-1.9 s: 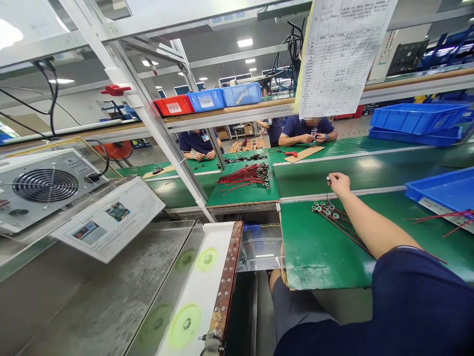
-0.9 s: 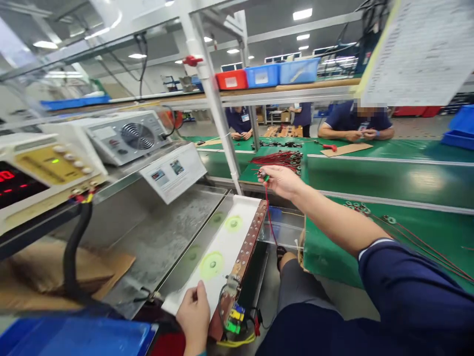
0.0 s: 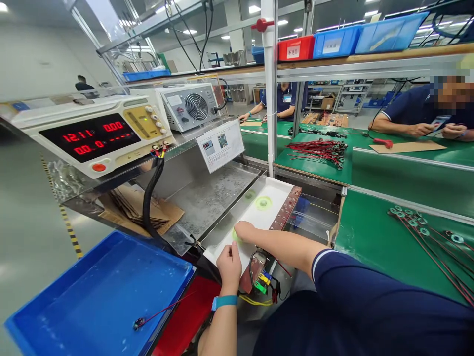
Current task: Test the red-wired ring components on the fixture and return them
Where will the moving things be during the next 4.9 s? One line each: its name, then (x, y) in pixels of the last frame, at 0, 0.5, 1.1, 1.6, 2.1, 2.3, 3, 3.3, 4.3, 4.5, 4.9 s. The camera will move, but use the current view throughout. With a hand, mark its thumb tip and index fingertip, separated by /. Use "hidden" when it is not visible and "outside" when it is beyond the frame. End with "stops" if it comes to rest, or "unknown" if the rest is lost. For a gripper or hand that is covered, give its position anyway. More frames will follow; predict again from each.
ring component with red and black wires: (238, 238) (251, 238) (261, 235) (260, 236) (257, 234) stops
left hand: (234, 243)/(237, 256) (236, 243)/(238, 255) (267, 259)/(264, 262) (274, 256)/(265, 263) (274, 256)/(267, 260) (275, 257)/(268, 260) (270, 258)/(264, 264) (272, 257)/(265, 264) (273, 259)/(266, 265) stops
right hand: (242, 236)/(239, 235) (273, 241)/(274, 242) (274, 262)/(271, 259) (271, 274)/(271, 265) (271, 270)/(271, 264) (272, 264)/(272, 260) (270, 268)/(269, 266) (272, 265)/(268, 267) (271, 266)/(271, 268) stops

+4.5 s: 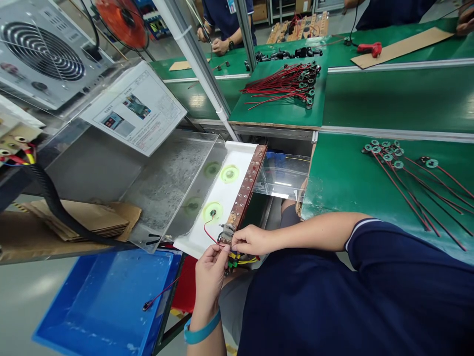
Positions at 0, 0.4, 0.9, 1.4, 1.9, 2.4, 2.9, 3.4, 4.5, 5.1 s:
right hand: (234, 250)/(235, 251) (234, 248)/(235, 250) (234, 248)/(236, 250) (241, 199)/(241, 201) stops

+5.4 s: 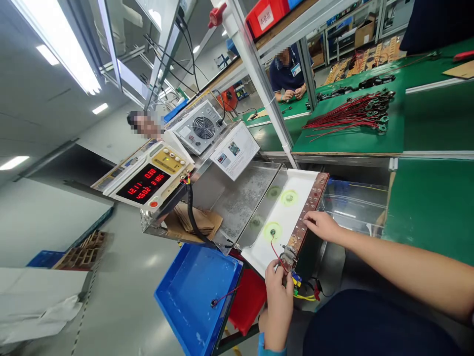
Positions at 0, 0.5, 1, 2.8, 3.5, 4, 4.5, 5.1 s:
ring component with red and black wires: (272, 239) (262, 238) (258, 237) (381, 131) hidden hidden hidden hidden
ring component with red and black wires: outside outside outside outside outside outside (331, 205) (269, 244)
left hand: (286, 274)/(289, 271) (256, 250)/(262, 252) (268, 247)/(267, 253) unknown
right hand: (305, 221)/(304, 224) (280, 224)/(277, 223) (273, 237)/(270, 236) (388, 127)/(405, 123) outside outside (305, 179)/(298, 179) (275, 231)/(271, 232)

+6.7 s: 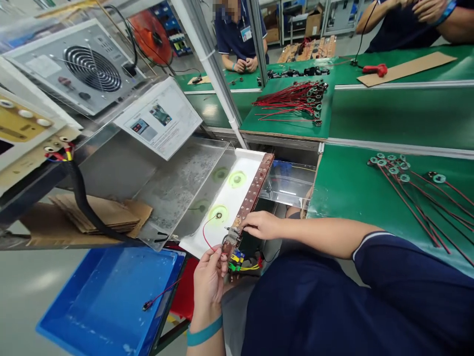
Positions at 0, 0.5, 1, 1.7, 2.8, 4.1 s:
left hand: (224, 247)/(220, 248) (226, 250)/(220, 251) (231, 251)/(228, 255) (233, 251)/(230, 258) stops
right hand: (245, 229)/(241, 229) (247, 219)/(245, 221) stops

